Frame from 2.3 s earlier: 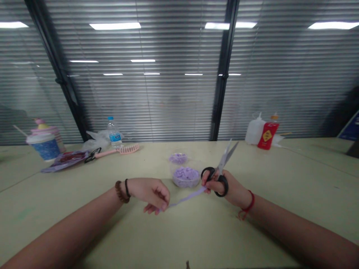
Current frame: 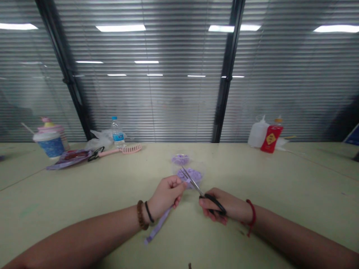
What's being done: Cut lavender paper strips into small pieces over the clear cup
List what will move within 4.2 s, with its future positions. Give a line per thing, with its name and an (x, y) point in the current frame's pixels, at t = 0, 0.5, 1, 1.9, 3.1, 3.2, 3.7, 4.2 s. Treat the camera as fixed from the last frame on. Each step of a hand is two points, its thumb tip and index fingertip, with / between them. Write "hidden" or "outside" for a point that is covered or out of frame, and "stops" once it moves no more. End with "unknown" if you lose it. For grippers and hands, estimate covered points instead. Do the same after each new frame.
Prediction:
black-handled scissors: (203, 194) (202, 188) (202, 192) (202, 192) (200, 193) (200, 193) (202, 186) (201, 194)
lavender paper strip: (164, 217) (166, 209) (166, 206) (166, 206) (168, 212) (168, 212) (168, 208) (168, 208)
left hand: (188, 183)/(181, 191) (184, 177)/(181, 183) (183, 176)/(181, 182) (184, 178)/(182, 184) (187, 178)/(184, 184) (187, 178)/(184, 183) (184, 177)/(182, 183) (187, 178)/(184, 185)
right hand: (197, 202)/(207, 216) (198, 192)/(206, 208) (197, 197)/(207, 216) (198, 196)/(207, 214) (195, 197)/(206, 216) (195, 197)/(206, 216) (197, 190)/(208, 208) (194, 201)/(206, 215)

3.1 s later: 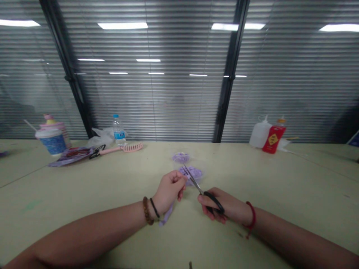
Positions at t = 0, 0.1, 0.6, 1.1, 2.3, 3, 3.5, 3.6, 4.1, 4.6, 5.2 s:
black-handled scissors: (201, 192) (201, 192) (204, 185) (203, 194) (203, 193) (204, 186) (203, 193) (203, 193) (205, 185) (202, 194) (203, 189)
lavender paper strip: (169, 211) (169, 211) (169, 206) (169, 207) (170, 207) (182, 174) (172, 201) (173, 201) (185, 176) (188, 179) (190, 176)
right hand: (196, 197)/(207, 216) (196, 197)/(207, 215) (198, 190)/(209, 207) (196, 201)/(208, 215) (197, 200)/(209, 216) (200, 189)/(209, 209) (198, 197)/(209, 215) (198, 197)/(209, 215) (198, 190)/(211, 209) (197, 201)/(209, 217) (198, 194)/(209, 213)

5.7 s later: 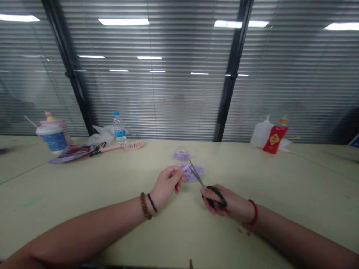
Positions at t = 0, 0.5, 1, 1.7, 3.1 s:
lavender paper strip: (185, 169) (190, 176) (186, 177) (181, 174) (185, 174)
left hand: (185, 170)/(183, 177) (190, 177)/(188, 182) (187, 174)/(184, 181) (183, 173)/(177, 180) (186, 172)/(183, 180)

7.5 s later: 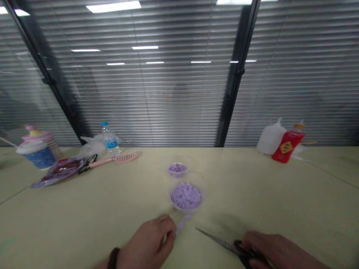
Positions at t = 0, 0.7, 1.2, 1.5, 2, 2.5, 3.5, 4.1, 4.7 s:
black-handled scissors: (234, 249) (196, 225) (196, 224) (196, 224) (197, 216) (194, 223) (194, 224) stops
lavender paper strip: (181, 225) (166, 201) (173, 207) (174, 207) (171, 202) (179, 206) (174, 200) (178, 207) (173, 201)
left hand: (173, 230)/(172, 241) (165, 199)/(165, 210) (173, 207)/(170, 217) (174, 207)/(171, 217) (172, 203)/(170, 213) (179, 207)/(178, 218) (172, 202)/(172, 213) (178, 208)/(176, 219) (171, 202)/(171, 214)
right hand: (250, 260)/(247, 261) (200, 239)/(202, 252) (192, 239)/(204, 251) (191, 235)/(202, 247) (192, 225)/(202, 239) (189, 235)/(199, 252) (188, 234)/(199, 253) (185, 237)/(199, 255) (188, 234)/(199, 255)

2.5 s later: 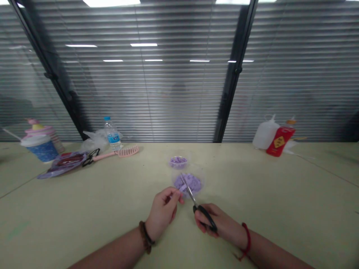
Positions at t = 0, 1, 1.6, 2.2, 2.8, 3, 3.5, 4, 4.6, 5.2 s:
black-handled scissors: (196, 204) (195, 205) (194, 207) (196, 206) (193, 207) (194, 203) (193, 208) (194, 202) (192, 211) (192, 210)
left hand: (182, 190)/(182, 201) (175, 186)/(176, 197) (181, 191)/(179, 201) (174, 187)/(174, 197) (179, 191)/(178, 200) (178, 189)/(176, 198) (179, 189)/(178, 199) (179, 188)/(177, 197) (180, 189)/(178, 199) (181, 190)/(179, 199)
right hand: (192, 212)/(201, 228) (190, 212)/(200, 228) (188, 215)/(200, 230) (191, 211)/(200, 229) (189, 214)/(200, 230) (189, 209)/(199, 223) (187, 216)/(199, 231) (188, 210)/(200, 225) (186, 222)/(199, 233) (187, 221)/(200, 233)

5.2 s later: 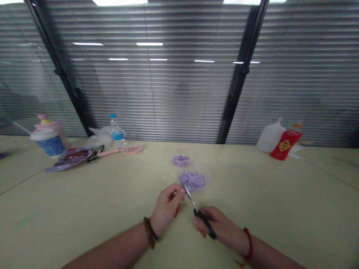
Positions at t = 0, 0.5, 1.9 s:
black-handled scissors: (196, 209) (195, 210) (200, 194)
left hand: (186, 189)/(183, 197) (185, 189)/(182, 196) (185, 177)/(184, 182)
right hand: (191, 219)/(203, 233) (190, 221)/(202, 232) (196, 202)/(204, 217)

